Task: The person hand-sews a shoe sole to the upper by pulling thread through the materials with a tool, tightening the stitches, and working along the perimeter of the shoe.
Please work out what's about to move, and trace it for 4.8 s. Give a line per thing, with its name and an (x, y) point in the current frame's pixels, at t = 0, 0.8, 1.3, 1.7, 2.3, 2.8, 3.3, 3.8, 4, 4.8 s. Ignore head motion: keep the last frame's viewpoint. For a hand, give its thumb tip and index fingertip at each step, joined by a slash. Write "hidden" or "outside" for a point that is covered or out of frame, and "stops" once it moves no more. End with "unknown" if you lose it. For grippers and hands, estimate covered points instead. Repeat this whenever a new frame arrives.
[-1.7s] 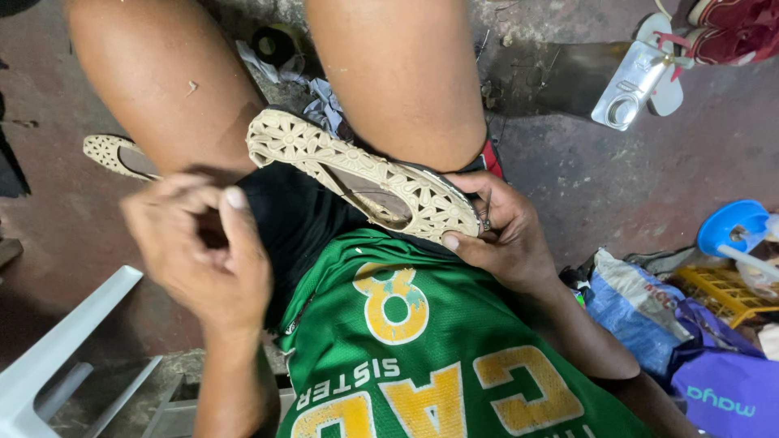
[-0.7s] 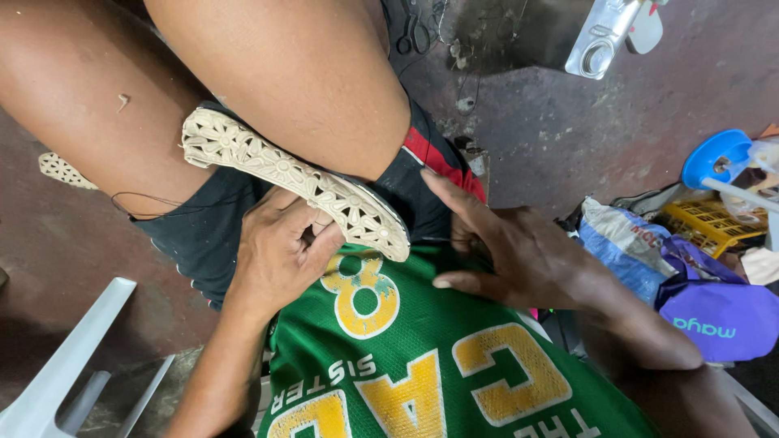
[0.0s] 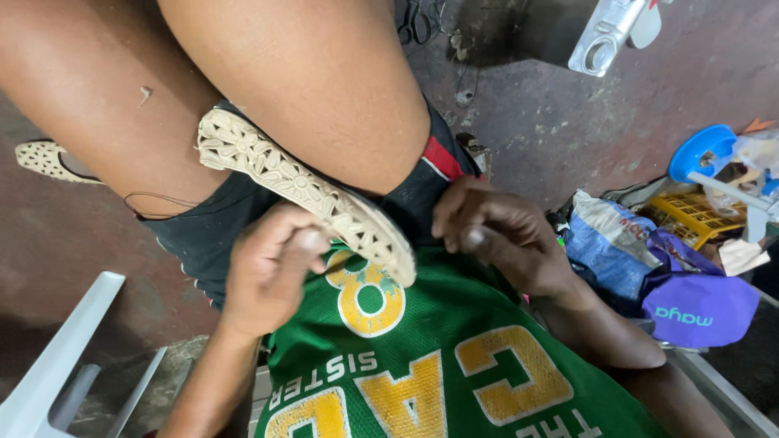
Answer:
cream cutout flat shoe with black sole: (307, 192) (319, 212) (300, 192) (313, 212) (302, 206) (299, 194) (297, 190) (294, 187) (284, 192) (305, 180)
small stitching awl: (450, 248) (452, 250) (454, 252) (414, 279) (370, 285) (378, 270) (380, 260) (400, 242) (406, 240) (434, 224)
thin black sewing thread: (164, 204) (176, 229) hidden hidden hidden hidden hidden hidden hidden hidden
left hand: (307, 237)/(320, 235) (361, 268)/(319, 269) (391, 292)/(387, 266) (329, 297)/(336, 215) (333, 293)/(342, 232) (365, 291)/(360, 254) (372, 280)/(361, 246) (384, 263)/(373, 238) (391, 257)/(376, 237) (290, 218)/(299, 220)
right hand: (466, 235)/(471, 251) (462, 232)/(469, 255) (477, 218)/(434, 229) (434, 272)/(411, 259) (401, 292)/(366, 279) (406, 271)/(382, 264) (402, 260)/(387, 253) (439, 260)/(405, 235) (458, 258)/(409, 232) (447, 219)/(441, 216)

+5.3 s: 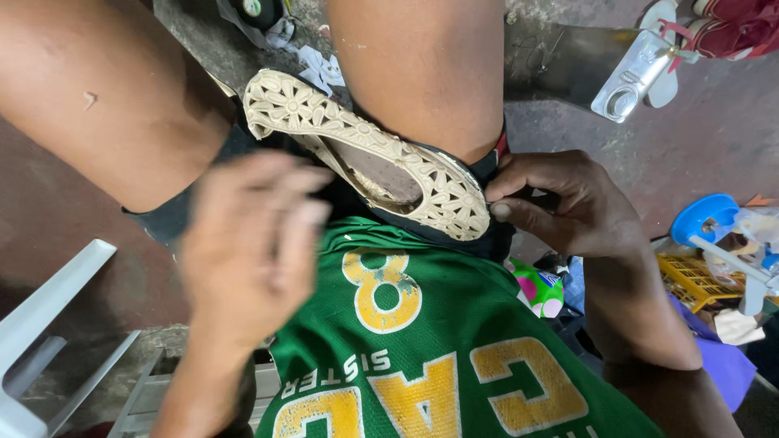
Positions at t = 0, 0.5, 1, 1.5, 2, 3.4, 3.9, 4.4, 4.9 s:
cream cutout flat shoe with black sole: (368, 156) (366, 154) (356, 173) (352, 176) (350, 177) (348, 158) (360, 161) stops
small stitching awl: (497, 202) (489, 203) (462, 206) (458, 211) (450, 215) (495, 187) (464, 207) (428, 230) (426, 283)
thin black sewing thread: hidden (337, 212) hidden hidden hidden (454, 199) (451, 224) (393, 219) (403, 268)
left hand: (320, 207)/(313, 182) (339, 206)/(352, 210) (381, 205)/(370, 222) (380, 204)/(375, 220) (379, 205)/(375, 222) (348, 202)/(343, 183) (435, 240)/(449, 217) (377, 212)/(379, 157) (401, 243)/(423, 215)
right hand: (499, 209)/(493, 205) (502, 209)/(484, 199) (490, 224)/(470, 202) (488, 229)/(468, 209) (482, 234)/(461, 210) (474, 207)/(521, 203) (453, 246)/(498, 226) (400, 246)/(405, 234) (442, 298)/(437, 292)

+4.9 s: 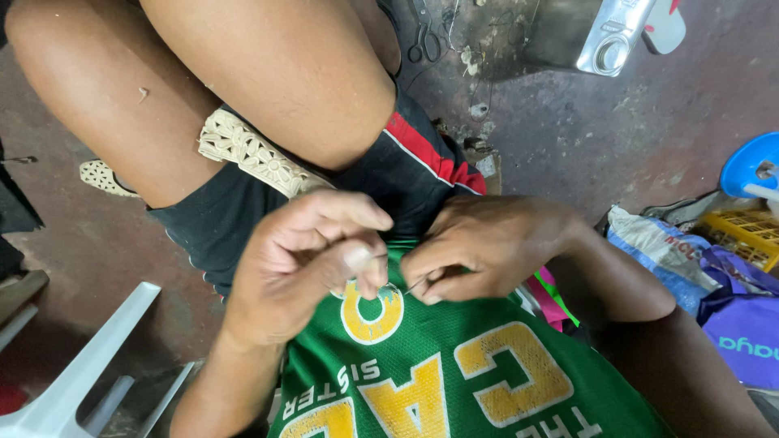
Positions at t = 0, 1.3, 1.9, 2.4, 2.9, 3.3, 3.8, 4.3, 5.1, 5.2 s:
cream cutout flat shoe with black sole: (286, 174) (286, 174) (307, 178) (323, 178) (320, 180) (314, 182) (315, 179) (319, 179) (314, 188) (314, 190)
small stitching awl: (424, 280) hidden (430, 236) (461, 215) (459, 208) (462, 212) (473, 244) (449, 235) hidden hidden
thin black sewing thread: (389, 268) (427, 260) hidden hidden (248, 236) (259, 211) (444, 243) (316, 246) hidden hidden
left hand: (372, 245)/(389, 214) (435, 268)/(403, 147) (354, 234)/(345, 217) (353, 231)/(300, 263) (191, 231)/(175, 262) (364, 212)/(353, 206) (359, 226)/(347, 218) (300, 225)/(316, 240) (358, 242)/(321, 249) (357, 244)/(316, 251)
right hand: (441, 293)/(438, 287) (477, 229)/(458, 190) (402, 276)/(402, 189) (421, 241)/(418, 184) (423, 238)/(421, 184) (424, 238)/(420, 179) (465, 292)/(451, 176) (416, 286)/(432, 238) (456, 221)/(457, 240) (455, 224)/(458, 242)

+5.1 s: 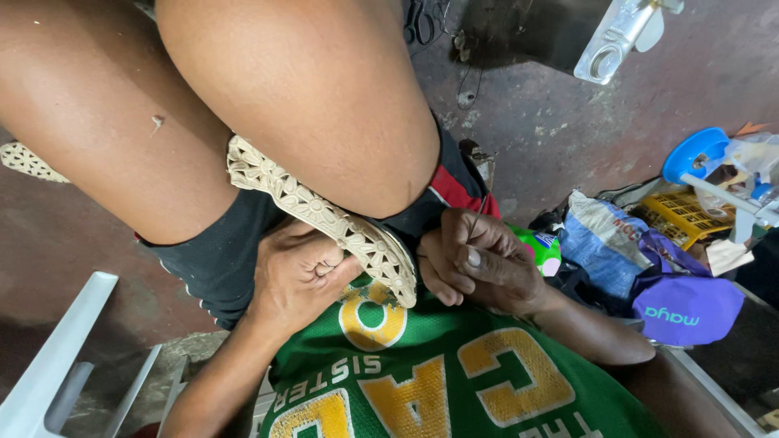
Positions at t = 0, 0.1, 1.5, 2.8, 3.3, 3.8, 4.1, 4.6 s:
cream cutout flat shoe with black sole: (326, 217) (327, 218) (316, 197) (320, 227) (309, 217) (300, 214) (300, 214) (294, 211)
small stitching awl: hidden hidden (448, 237) (381, 305) (384, 294) (372, 290) (362, 291) (365, 282)
left hand: (357, 257)/(321, 267) (357, 258)/(315, 269) (399, 292)/(390, 262) (351, 312)/(358, 255) (361, 306)/(363, 267) (356, 306)/(355, 264) (346, 307)/(347, 255) (353, 299)/(351, 247)
right hand: (472, 251)/(468, 266) (469, 253)/(467, 266) (465, 231)/(438, 257) (414, 308)/(386, 296) (428, 307)/(383, 286) (411, 297)/(379, 284) (397, 292)/(368, 282) (395, 284)/(373, 276)

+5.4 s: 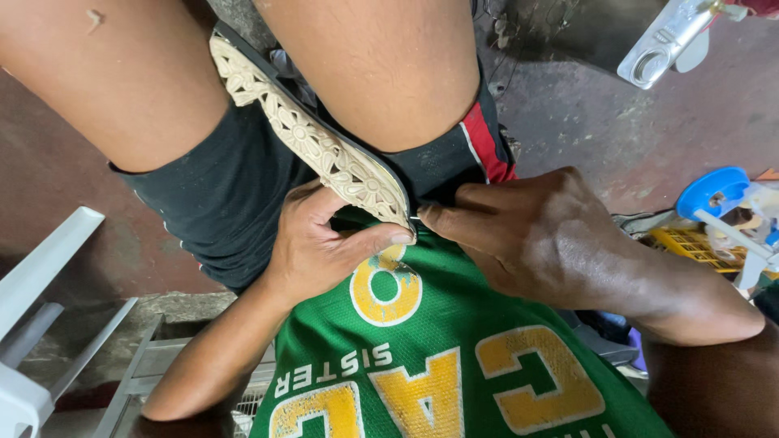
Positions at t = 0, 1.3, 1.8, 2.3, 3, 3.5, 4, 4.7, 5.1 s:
cream cutout flat shoe with black sole: (316, 140) (357, 144) (363, 144) (346, 144) (347, 144) (353, 163) (351, 157) stops
small stitching awl: (424, 218) (490, 192) (490, 194) (459, 205) (458, 214) hidden hidden (451, 254) (554, 235)
thin black sewing thread: hidden hidden (280, 212) hidden hidden hidden (456, 229) (424, 259) (472, 248)
left hand: (405, 235)/(392, 212) (371, 199)/(363, 165) (284, 186)/(306, 201) (379, 195)/(380, 201) (379, 210)/(388, 213) (375, 217)/(381, 209) (368, 245)/(353, 217) (425, 242)/(440, 211) (428, 263)/(465, 209)
right hand: (458, 238)/(435, 216) (495, 196)/(492, 193) (497, 203)/(490, 194) (495, 222)/(477, 203) (479, 229)/(467, 216) (453, 233)/(513, 229) (490, 232)/(547, 220) (424, 283)/(427, 250) (516, 264)/(519, 261)

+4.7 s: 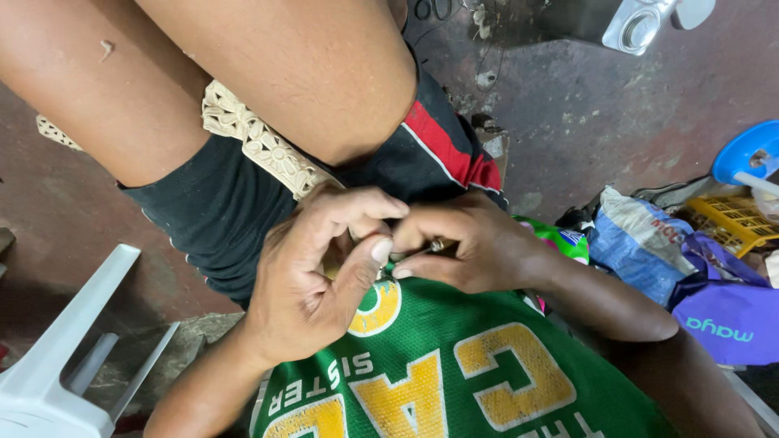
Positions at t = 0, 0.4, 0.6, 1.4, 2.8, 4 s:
cream cutout flat shoe with black sole: (282, 162) (282, 162) (282, 162) (282, 162) (282, 162) (317, 173)
small stitching awl: (431, 247) (513, 215) (505, 203) (514, 206) hidden (443, 219)
thin black sewing thread: (394, 255) (431, 238) (402, 257) (385, 273) (418, 276) (240, 231)
left hand: (383, 238)/(386, 207) (389, 258)/(412, 201) (395, 282)/(424, 205) (410, 292)/(414, 219) (419, 284)/(406, 169) (179, 214)/(162, 276)
right hand: (406, 279)/(408, 247) (480, 249)/(484, 246) (460, 230)/(466, 231) (449, 243)/(455, 239) (441, 256)/(420, 222) (408, 247)/(400, 188)

